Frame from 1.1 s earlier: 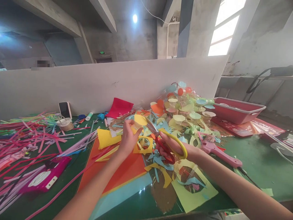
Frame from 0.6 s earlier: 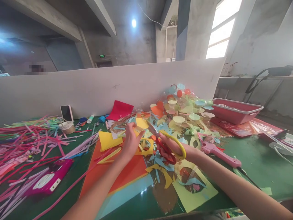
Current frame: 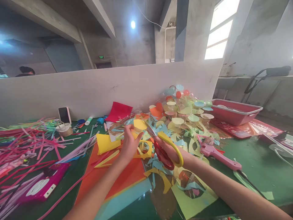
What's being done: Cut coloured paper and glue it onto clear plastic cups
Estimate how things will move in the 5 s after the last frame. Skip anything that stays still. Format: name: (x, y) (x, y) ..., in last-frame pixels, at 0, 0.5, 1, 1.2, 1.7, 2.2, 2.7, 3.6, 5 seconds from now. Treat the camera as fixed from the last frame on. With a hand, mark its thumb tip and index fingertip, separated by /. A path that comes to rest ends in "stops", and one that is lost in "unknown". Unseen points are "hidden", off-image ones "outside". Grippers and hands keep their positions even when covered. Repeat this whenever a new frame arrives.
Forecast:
left hand: (143, 132)/(134, 128) (143, 133)/(136, 128) (142, 131)/(133, 126) (141, 130)/(135, 126) (142, 130)/(131, 126) (141, 130)/(136, 125) (143, 133)/(136, 126) (143, 134)/(136, 128) (142, 133)/(140, 129)
right hand: (156, 136)/(164, 160) (157, 134)/(161, 154) (158, 132)/(162, 150) (159, 133)/(163, 151) (158, 136)/(165, 154) (158, 137)/(165, 156) (157, 139)/(166, 159) (156, 139)/(170, 163) (156, 140)/(162, 159)

